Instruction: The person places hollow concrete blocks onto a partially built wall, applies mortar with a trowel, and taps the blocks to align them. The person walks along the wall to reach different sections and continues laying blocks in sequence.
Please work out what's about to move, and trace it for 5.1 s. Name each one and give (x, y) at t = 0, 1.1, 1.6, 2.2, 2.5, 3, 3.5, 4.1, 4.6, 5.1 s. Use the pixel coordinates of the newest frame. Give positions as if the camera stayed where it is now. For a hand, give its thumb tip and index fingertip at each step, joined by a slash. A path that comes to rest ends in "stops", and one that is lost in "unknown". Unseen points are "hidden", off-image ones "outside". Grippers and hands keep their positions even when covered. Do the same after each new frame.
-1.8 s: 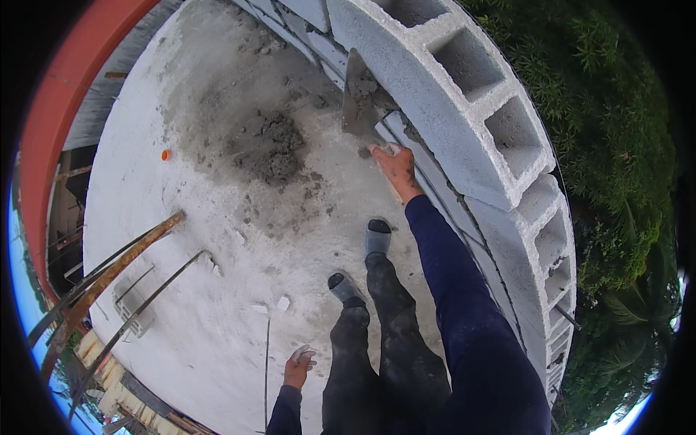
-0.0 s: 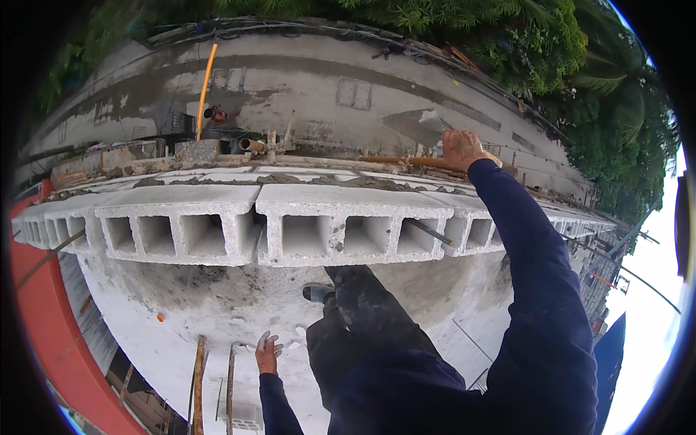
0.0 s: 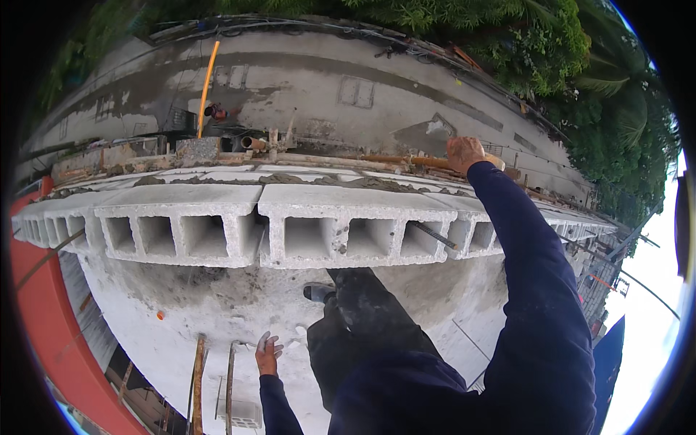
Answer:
steel trowel with wooden handle: (437, 136) (519, 191) (575, 208) (544, 196) (534, 196) (522, 192) (514, 191) (477, 181) (501, 185) (519, 234)
left hand: (270, 341)/(267, 334) (257, 338)/(256, 335) (270, 337)/(268, 332) (388, 365)/(382, 360) (390, 350)/(388, 350) (390, 338)/(389, 334) (390, 336)/(388, 331) (395, 330)/(392, 326) (387, 326)/(383, 322) (361, 315)/(355, 310)
right hand: (455, 154)/(455, 150) (531, 197)/(532, 198) (586, 219)/(585, 220) (552, 194)/(552, 195) (544, 196)/(544, 197) (535, 194)/(535, 195) (531, 193)/(531, 195) (494, 180)/(496, 181) (525, 197)/(521, 184) (524, 257)/(531, 254)

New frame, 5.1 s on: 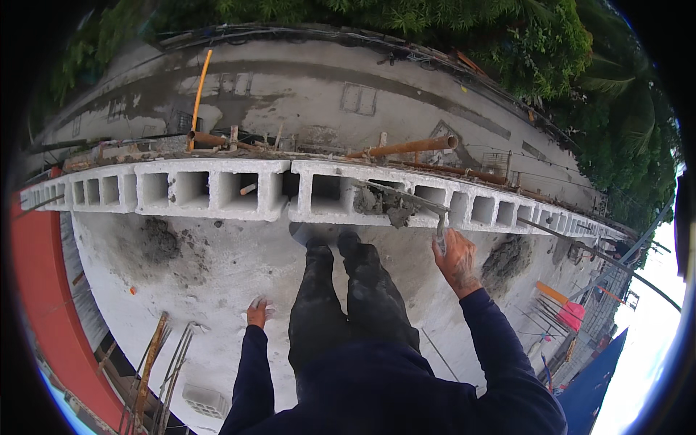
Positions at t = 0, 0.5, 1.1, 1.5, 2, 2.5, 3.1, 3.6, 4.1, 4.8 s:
steel trowel with wooden handle: (424, 207) (417, 248) (404, 245) (370, 123) (343, 148) (281, 144) (263, 140) (225, 141) (206, 143) (220, 143)
left hand: (265, 300)/(265, 295) (269, 308)/(269, 304) (204, 294)/(207, 290) (191, 294)/(195, 291) (220, 331)/(224, 329) (194, 312)/(200, 311) (184, 295)/(190, 293) (184, 299)/(188, 297) (180, 289)/(185, 287) (171, 289)/(176, 286)
right hand: (438, 240)/(446, 235) (433, 284)/(440, 274) (392, 291)/(407, 288) (395, 157)/(404, 151) (357, 142)/(363, 144) (291, 134)/(296, 135) (277, 138)/(287, 132) (239, 142)/(247, 135) (217, 138)/(225, 134) (237, 142)/(243, 132)

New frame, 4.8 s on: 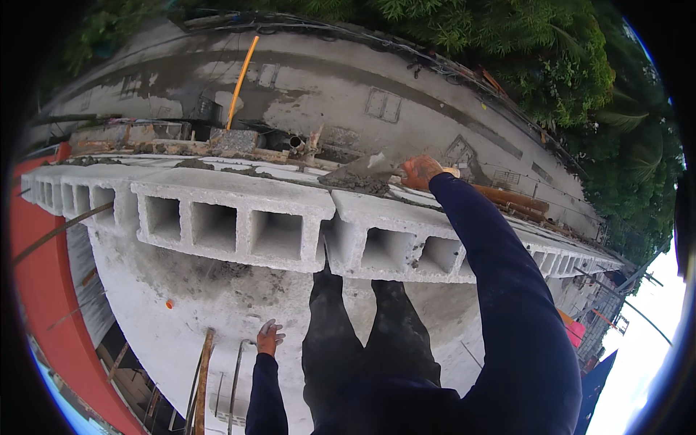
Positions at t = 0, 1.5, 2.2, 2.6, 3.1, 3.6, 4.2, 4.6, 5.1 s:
steel trowel with wooden handle: (375, 174) (450, 242) (449, 275) (399, 282) (365, 261) (381, 173) (265, 154) (257, 139) (238, 151)
left hand: (273, 326)/(273, 320) (278, 321)/(277, 315) (271, 333)/(270, 325) (248, 311)/(246, 305) (200, 304)/(203, 300) (237, 304)/(237, 297) (228, 300)/(231, 295) (224, 304)/(228, 298) (229, 324)/(231, 320)
right hand: (405, 181)/(407, 170) (488, 290)/(499, 271) (431, 325)/(444, 311) (395, 342)/(406, 327) (363, 322)/(376, 310) (397, 176)/(403, 179) (282, 150)/(289, 152) (283, 147)/(289, 132) (270, 157)/(268, 147)

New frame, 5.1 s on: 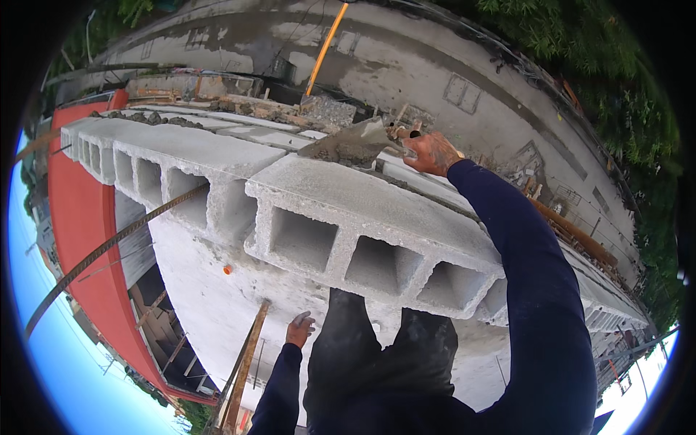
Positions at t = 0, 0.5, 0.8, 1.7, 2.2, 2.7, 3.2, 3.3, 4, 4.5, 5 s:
steel trowel with wooden handle: (368, 141) (493, 201) (564, 289) (482, 308) (380, 348) (283, 268) (251, 191) (221, 184) (107, 219) (118, 170) (122, 196)
left hand: (308, 318)/(309, 312) (313, 291)/(313, 282) (288, 272)/(289, 262) (271, 325)/(269, 317) (200, 295)/(203, 288) (184, 319)/(178, 304) (156, 304)/(149, 287) (152, 300)/(147, 284) (152, 291)/(152, 278) (149, 280)/(149, 269) (144, 275)/(145, 266)
right hand: (408, 159)/(404, 146) (526, 230)/(531, 211) (549, 352)/(567, 330) (459, 340)/(478, 331) (356, 349)/(355, 351) (273, 256)/(273, 262) (237, 174)/(237, 177) (210, 169)/(211, 173) (107, 241)/(109, 248) (115, 206)/(120, 207) (120, 218)/(124, 211)

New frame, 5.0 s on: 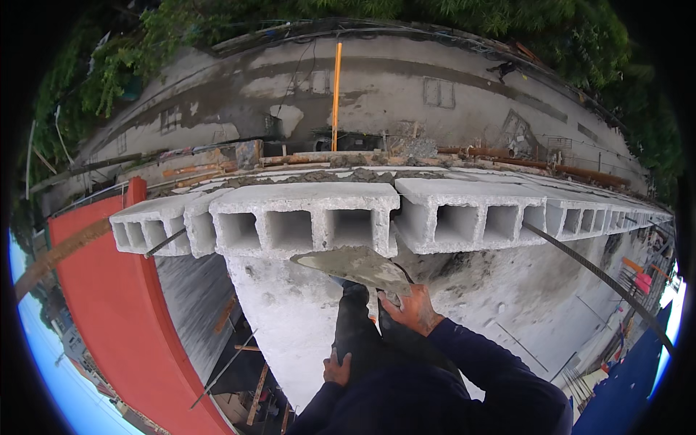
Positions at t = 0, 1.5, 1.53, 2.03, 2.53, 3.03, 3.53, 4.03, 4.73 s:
steel trowel with wooden handle: (370, 272) (360, 164) (350, 163) (257, 165) (198, 167) (238, 199) (289, 248) (405, 291) (385, 325)
left hand: (350, 356)/(332, 349) (288, 324)/(294, 323) (289, 324)/(295, 322) (284, 317)/(289, 316) (274, 319)/(279, 317) (273, 297)/(277, 294) (282, 313)/(283, 307) (251, 295)/(240, 280) (222, 239)/(231, 225)
right hand: (384, 295)/(387, 284) (402, 159)/(402, 158) (386, 161)/(386, 159) (288, 154)/(293, 152) (223, 162)/(230, 150) (296, 248)/(305, 233) (319, 285)/(327, 275) (400, 304)/(408, 304) (411, 303)/(413, 294)

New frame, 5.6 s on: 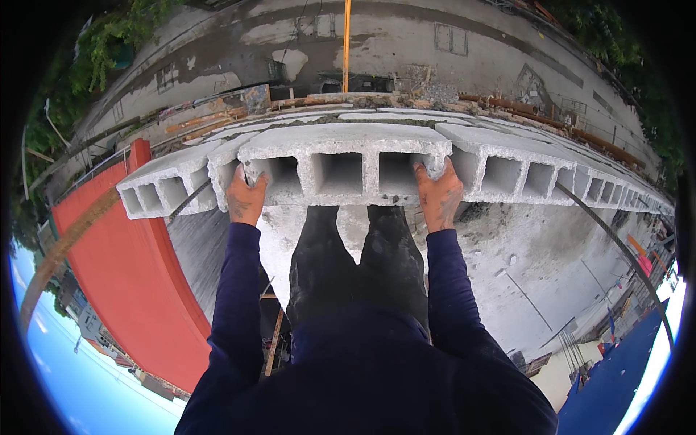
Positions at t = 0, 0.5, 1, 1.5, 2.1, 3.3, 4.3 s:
right hand: (419, 167)/(447, 159) (424, 167)/(450, 159) (424, 166)/(451, 157) (425, 165)/(451, 157) (425, 165)/(449, 157) (422, 160)/(446, 154) (435, 173)/(434, 192)

